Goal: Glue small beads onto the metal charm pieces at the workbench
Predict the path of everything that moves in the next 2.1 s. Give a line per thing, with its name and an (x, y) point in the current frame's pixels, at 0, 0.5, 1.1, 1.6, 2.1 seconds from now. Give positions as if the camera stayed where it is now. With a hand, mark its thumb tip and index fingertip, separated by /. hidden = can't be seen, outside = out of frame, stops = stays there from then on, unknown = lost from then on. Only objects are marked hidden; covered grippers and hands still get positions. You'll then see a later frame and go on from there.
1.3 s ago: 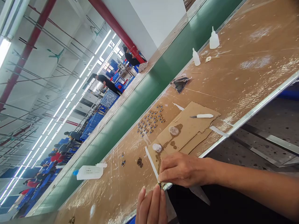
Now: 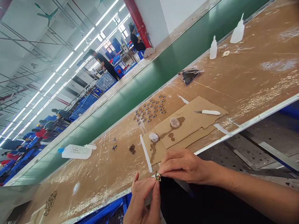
small metal charm with beads: (158, 177) (157, 173) (163, 122) (166, 102) hidden
left hand: (156, 188)/(156, 183) (151, 180)/(156, 178) (147, 117)/(146, 119) (165, 98)/(163, 102) (128, 120)/(128, 129)
right hand: (166, 175)/(161, 176) (168, 170)/(161, 168) (192, 133)/(185, 130) (190, 131)/(182, 130) (191, 134)/(185, 134)

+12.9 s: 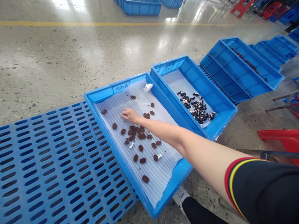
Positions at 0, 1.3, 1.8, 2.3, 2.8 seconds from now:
right hand: (120, 118)/(121, 115) (127, 110)/(129, 107) (138, 183)/(137, 182) unknown

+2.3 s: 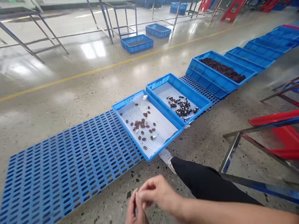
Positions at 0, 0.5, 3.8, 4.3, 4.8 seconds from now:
left hand: (135, 198)/(134, 193) (141, 205)/(139, 197) unknown
right hand: (135, 199)/(138, 201) (138, 184)/(140, 191) unknown

